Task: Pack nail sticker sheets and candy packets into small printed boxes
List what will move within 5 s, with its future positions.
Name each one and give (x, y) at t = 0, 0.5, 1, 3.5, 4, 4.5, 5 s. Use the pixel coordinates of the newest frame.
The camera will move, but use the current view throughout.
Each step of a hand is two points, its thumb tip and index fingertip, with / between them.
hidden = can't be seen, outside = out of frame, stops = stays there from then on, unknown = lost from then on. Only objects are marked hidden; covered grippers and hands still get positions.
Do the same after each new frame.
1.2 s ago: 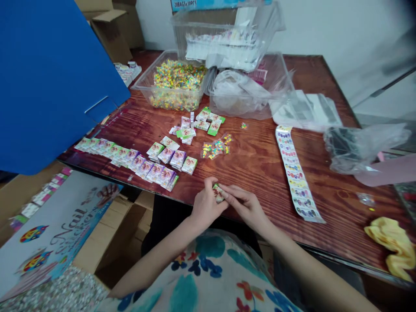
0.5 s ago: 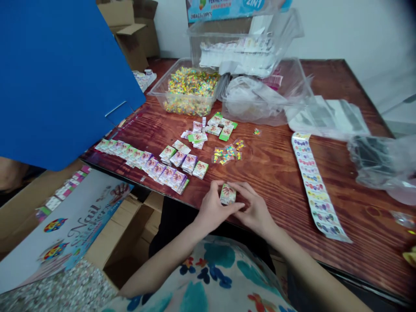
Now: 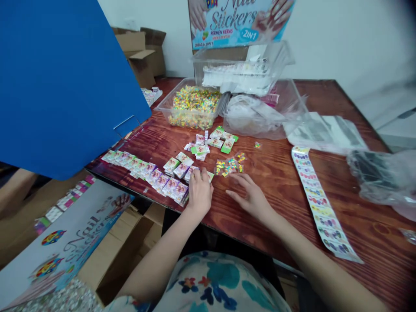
small pink printed box: hidden hidden hidden hidden hidden (244, 207) (211, 208)
flat green printed box: (201, 150) (201, 150) (211, 151) hidden hidden (256, 168) (256, 168)
left hand: (208, 183)/(206, 169) (206, 180)/(203, 168) (208, 174)/(206, 169) unknown
right hand: (228, 189)/(226, 173) (210, 151)/(208, 144) (209, 157)/(209, 148) unknown

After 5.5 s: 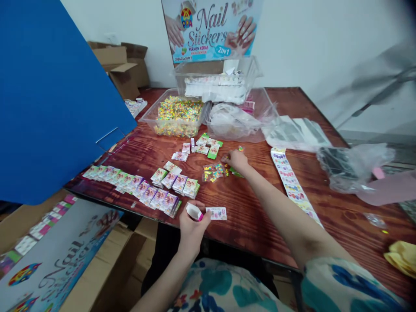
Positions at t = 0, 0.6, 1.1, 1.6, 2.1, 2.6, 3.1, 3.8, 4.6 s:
small pink printed box: (194, 212) (203, 207) (213, 211) (217, 213) (219, 216) (220, 211) (223, 212) (221, 219) (214, 213)
small nail sticker sheet: (216, 213) (223, 201) (218, 207) (220, 205) hidden hidden hidden hidden hidden
small clear candy packet: (225, 159) (221, 201) (219, 206) (221, 208) hidden hidden hidden hidden hidden
left hand: (210, 211)/(202, 207) (217, 201)/(209, 201) (219, 212)/(210, 205) (220, 215)/(213, 208) (222, 217)/(217, 207) (225, 216)/(216, 204) (224, 211)/(220, 210) (212, 209)/(213, 205) (205, 206)/(207, 203)
right hand: (223, 160)/(226, 158) (225, 200)/(230, 203) (221, 202)/(221, 200) (228, 206)/(217, 206) (226, 206)/(212, 193) (227, 207)/(216, 197) (222, 209)/(219, 201) (224, 214)/(220, 212) (221, 212)/(215, 208)

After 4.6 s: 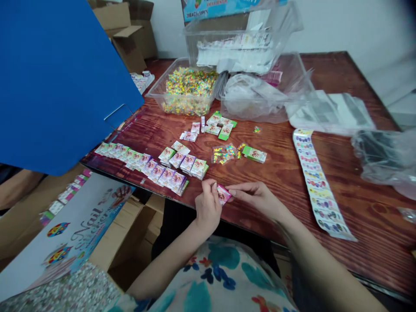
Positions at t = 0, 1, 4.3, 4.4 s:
small pink printed box: (223, 194) (220, 180) (211, 180) (211, 180)
left hand: (213, 186)/(215, 183) (224, 180)/(219, 173) outside/(277, 301) outside/(291, 293)
right hand: (231, 193)/(224, 189) (252, 188)/(243, 182) unknown

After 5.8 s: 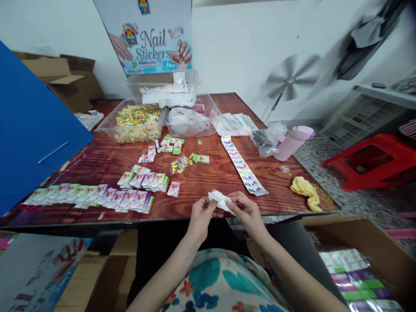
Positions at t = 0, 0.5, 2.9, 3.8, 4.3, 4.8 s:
white paper tissue: (221, 201) (232, 204) (243, 205) (229, 199) (217, 199) (220, 195)
left hand: (219, 197)/(218, 202) (222, 191)/(222, 192) (223, 198)/(223, 198) (222, 189)/(220, 186) (219, 187)/(215, 186) (228, 184)/(221, 183)
right hand: (227, 201)/(229, 204) (241, 186)/(241, 190) unknown

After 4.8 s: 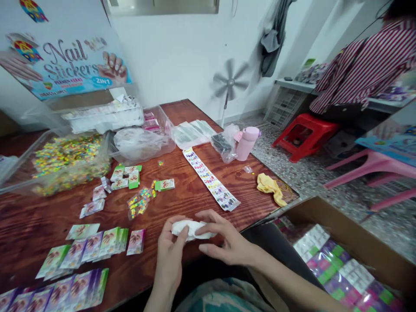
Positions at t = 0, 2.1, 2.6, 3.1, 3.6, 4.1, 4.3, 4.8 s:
white paper tissue: (192, 230) (225, 145) stops
small green printed box: (134, 179) (134, 179) (134, 179) (134, 179) (133, 182) (142, 185) (149, 180) (165, 168)
left hand: (192, 224)/(187, 219) (244, 168)/(243, 169) (242, 175)/(242, 172) (225, 227)/(224, 220) (150, 289)/(158, 279) (79, 218)/(68, 215) (102, 209)/(88, 204) (114, 182)/(105, 181)
right hand: (202, 245)/(197, 238) (228, 131)/(226, 131) unknown

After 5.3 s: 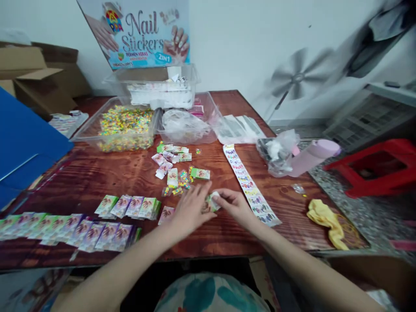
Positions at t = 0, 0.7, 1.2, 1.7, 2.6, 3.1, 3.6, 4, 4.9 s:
small green printed box: (213, 202) (191, 212) (197, 202) (186, 210) (172, 224) (168, 223) (176, 220) (189, 223) (189, 227)
short nail sticker strip: hidden (253, 196) (215, 216) (205, 227) (189, 228) (183, 223) (190, 212) (185, 221) hidden
small clear candy packet: hidden hidden hidden hidden (187, 193) (188, 207) (191, 212) (185, 220) hidden
left hand: (209, 208)/(210, 182) (205, 215)/(198, 211) (215, 207)/(203, 204) (203, 217)/(191, 211) (188, 226)/(176, 226) (181, 222)/(171, 223) (188, 222)/(177, 217) (192, 227)/(185, 220) (194, 227)/(187, 214)
right hand: (214, 198)/(207, 198) (241, 172)/(241, 173) (219, 196)/(215, 195) (210, 218)/(202, 208) (195, 195)/(193, 195) (188, 209)/(193, 207) (192, 214)/(195, 210) (189, 220)/(188, 222) (191, 220)/(185, 217)

